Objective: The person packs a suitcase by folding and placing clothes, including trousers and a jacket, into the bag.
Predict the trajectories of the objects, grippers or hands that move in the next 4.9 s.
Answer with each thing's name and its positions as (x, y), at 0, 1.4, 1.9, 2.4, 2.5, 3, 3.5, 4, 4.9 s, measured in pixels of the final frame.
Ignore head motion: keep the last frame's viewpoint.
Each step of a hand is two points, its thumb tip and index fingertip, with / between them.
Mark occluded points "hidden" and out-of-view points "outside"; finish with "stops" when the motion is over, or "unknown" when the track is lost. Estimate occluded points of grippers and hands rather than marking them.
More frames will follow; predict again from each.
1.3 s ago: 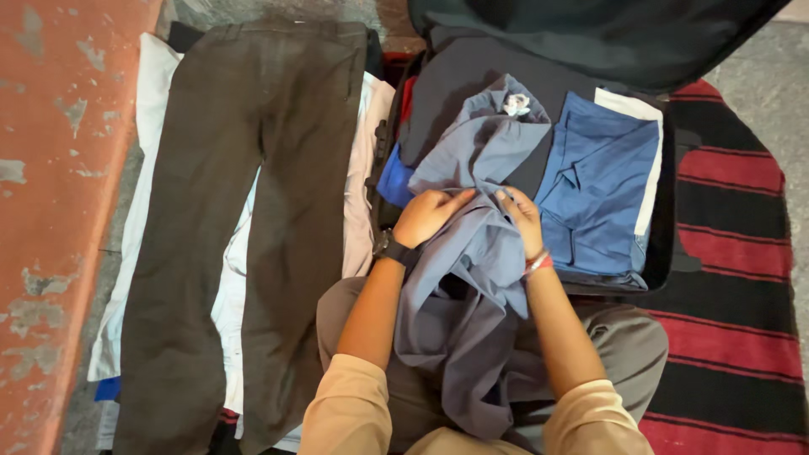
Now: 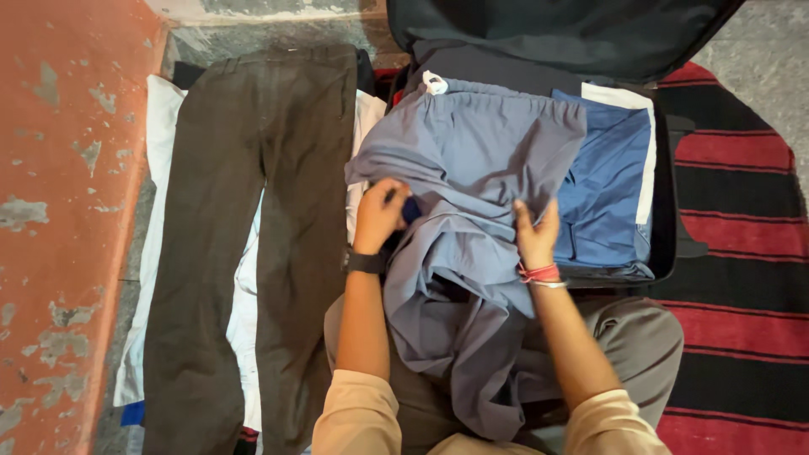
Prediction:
grey-blue drawstring trousers: (465, 215) (477, 180) (488, 198) (485, 197) (487, 198) (461, 187) (475, 177) stops
left hand: (404, 185)/(404, 190) (429, 222)/(416, 225) (503, 297)/(512, 276) (429, 204)/(413, 198) (409, 182)/(410, 174) (284, 177)/(277, 177) (328, 166)/(308, 152) (426, 229)/(416, 205) (438, 218)/(426, 208)
right hand: (518, 201)/(534, 186) (544, 213)/(542, 216) (628, 211)/(593, 204) (533, 255)/(529, 233) (544, 242)/(543, 221) (616, 202)/(631, 169) (597, 215)/(639, 200) (597, 220)/(622, 209) (591, 221)/(621, 202)

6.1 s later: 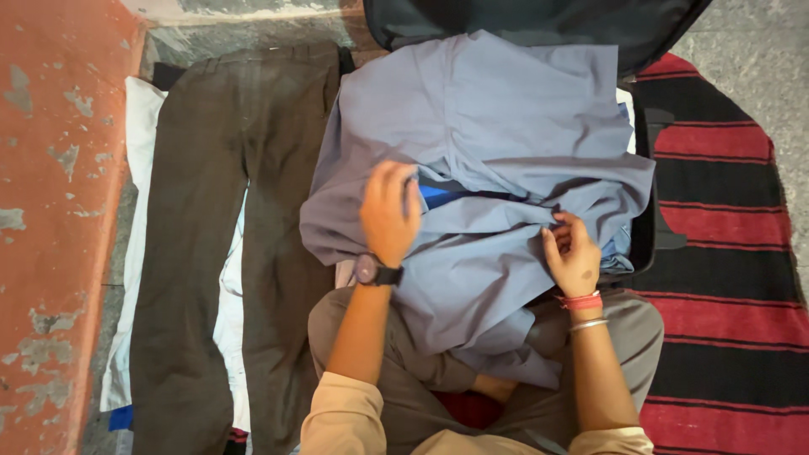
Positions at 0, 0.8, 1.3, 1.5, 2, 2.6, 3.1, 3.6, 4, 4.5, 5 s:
grey-blue drawstring trousers: (474, 177) (489, 176) (490, 188) (491, 191) (488, 188) (490, 192) (493, 191) (483, 184) (483, 190) (485, 187) (490, 194)
left hand: (414, 183)/(409, 167) (506, 301)/(500, 280) (503, 287)/(481, 302) (507, 274)/(473, 297) (496, 250)/(520, 276) (478, 262)/(503, 260) (463, 230)/(463, 237) (449, 187)/(433, 173) (464, 250)/(450, 243) (441, 207)/(442, 177) (436, 195)/(437, 172)
right hand: (544, 230)/(560, 215) (557, 289)/(556, 279) (668, 302)/(655, 326) (623, 295)/(652, 305) (650, 298)/(660, 290) (684, 299)/(691, 286) (726, 286)/(744, 273) (612, 232)/(629, 238) (561, 293)/(558, 296) (601, 268)/(594, 270) (698, 264)/(690, 266)

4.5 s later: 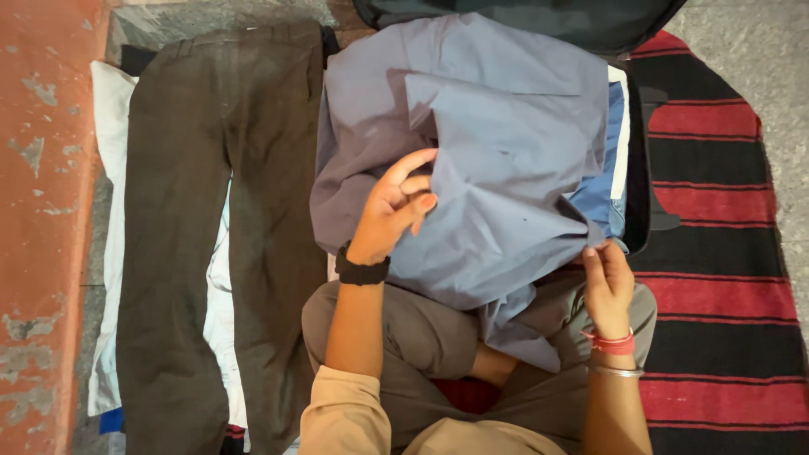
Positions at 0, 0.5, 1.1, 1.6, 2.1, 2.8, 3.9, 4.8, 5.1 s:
grey-blue drawstring trousers: (474, 171) (479, 178) (456, 153) (479, 150) (467, 142) (465, 149) (475, 145) stops
left hand: (428, 193)/(429, 160) (423, 180)/(423, 156) (509, 318)/(547, 266) (403, 226)/(384, 199) (399, 193)/(400, 184) (435, 186)/(422, 163) (325, 174)/(312, 189) (363, 185)/(346, 147) (368, 237)/(361, 229)
right hand: (593, 251)/(586, 253) (692, 247)/(684, 250) (554, 291)/(541, 266) (625, 213)/(688, 177) (447, 237)/(455, 222) (451, 199)/(452, 199) (535, 166)/(536, 166) (499, 178)/(498, 183) (528, 174)/(521, 168)

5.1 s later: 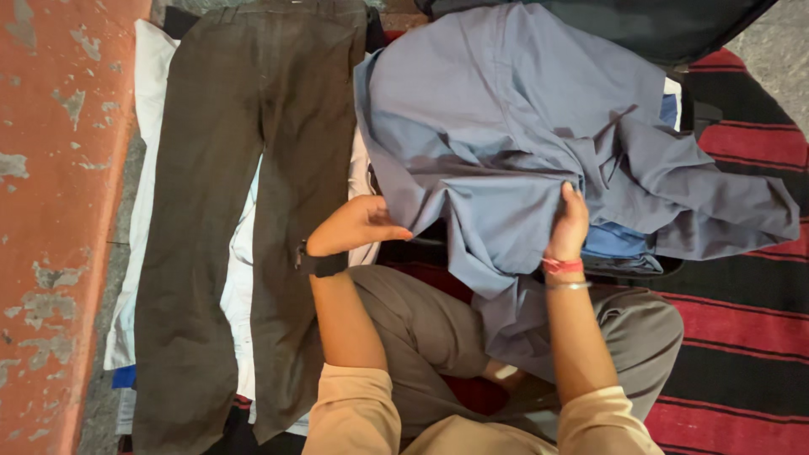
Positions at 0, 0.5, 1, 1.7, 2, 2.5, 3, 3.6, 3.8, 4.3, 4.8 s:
grey-blue drawstring trousers: (525, 152) (520, 154) (510, 155) (497, 157) (501, 155) (511, 164) (519, 168) (498, 173) (500, 168) (504, 169) (495, 183)
left hand: (401, 231)/(393, 222) (398, 219)/(360, 135) (388, 185)/(389, 181) (333, 195)/(293, 119) (391, 172)/(376, 179) (399, 192)/(370, 184) (328, 171)/(330, 162) (287, 170)/(290, 172) (387, 188)/(366, 170) (400, 200)/(368, 165) (366, 180)/(361, 176)
right hand: (566, 187)/(559, 180) (574, 249)/(585, 236) (561, 261)/(571, 251) (581, 155)/(671, 112) (562, 186)/(571, 200) (543, 211)/(568, 193) (517, 301)/(548, 238) (595, 222)/(644, 177) (613, 206)/(634, 182) (561, 300)/(572, 279) (538, 312)/(551, 271)

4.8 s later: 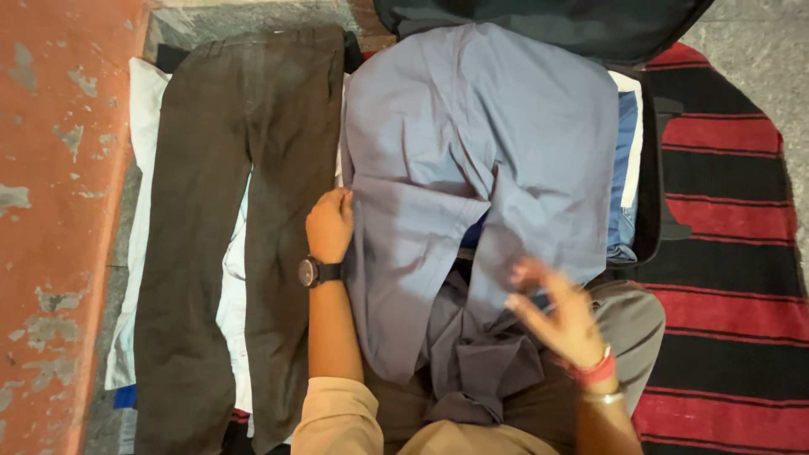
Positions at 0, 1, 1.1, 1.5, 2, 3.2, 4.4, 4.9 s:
grey-blue drawstring trousers: (470, 190) (460, 266) (459, 268) (470, 260) (467, 268) (284, 253) (220, 242) (262, 188)
left hand: (349, 193)/(345, 190) (297, 261)/(288, 254) (315, 243)/(296, 235) (378, 251)/(361, 245) (371, 310)/(335, 295) (261, 299)/(172, 286) (3, 115)/(8, 125) (324, 259)/(296, 236)
right hand: (510, 305)/(522, 267) (561, 297)/(589, 270) (566, 283)/(610, 256) (564, 314)/(586, 275) (565, 281)/(598, 246) (319, 333)/(318, 289) (321, 134)/(315, 63) (332, 262)/(317, 234)

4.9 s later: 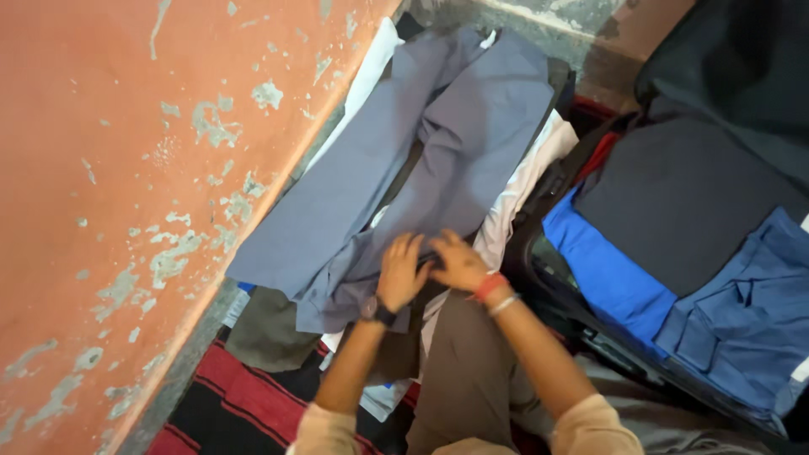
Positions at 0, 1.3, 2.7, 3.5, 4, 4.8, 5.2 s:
grey-blue drawstring trousers: (411, 177) (392, 231) (387, 236) (395, 237) (369, 281) (423, 170) (425, 210)
left hand: (429, 266)/(418, 233) (338, 305)/(328, 280) (314, 224)/(303, 214) (394, 166)/(390, 170) (341, 261)/(327, 250) (386, 70)/(373, 27) (349, 213)/(323, 201)
right hand: (430, 270)/(430, 239) (471, 224)/(490, 205) (462, 226)/(509, 198) (446, 233)/(468, 203) (411, 349)/(386, 294) (513, 133)/(533, 99) (454, 245)/(470, 226)

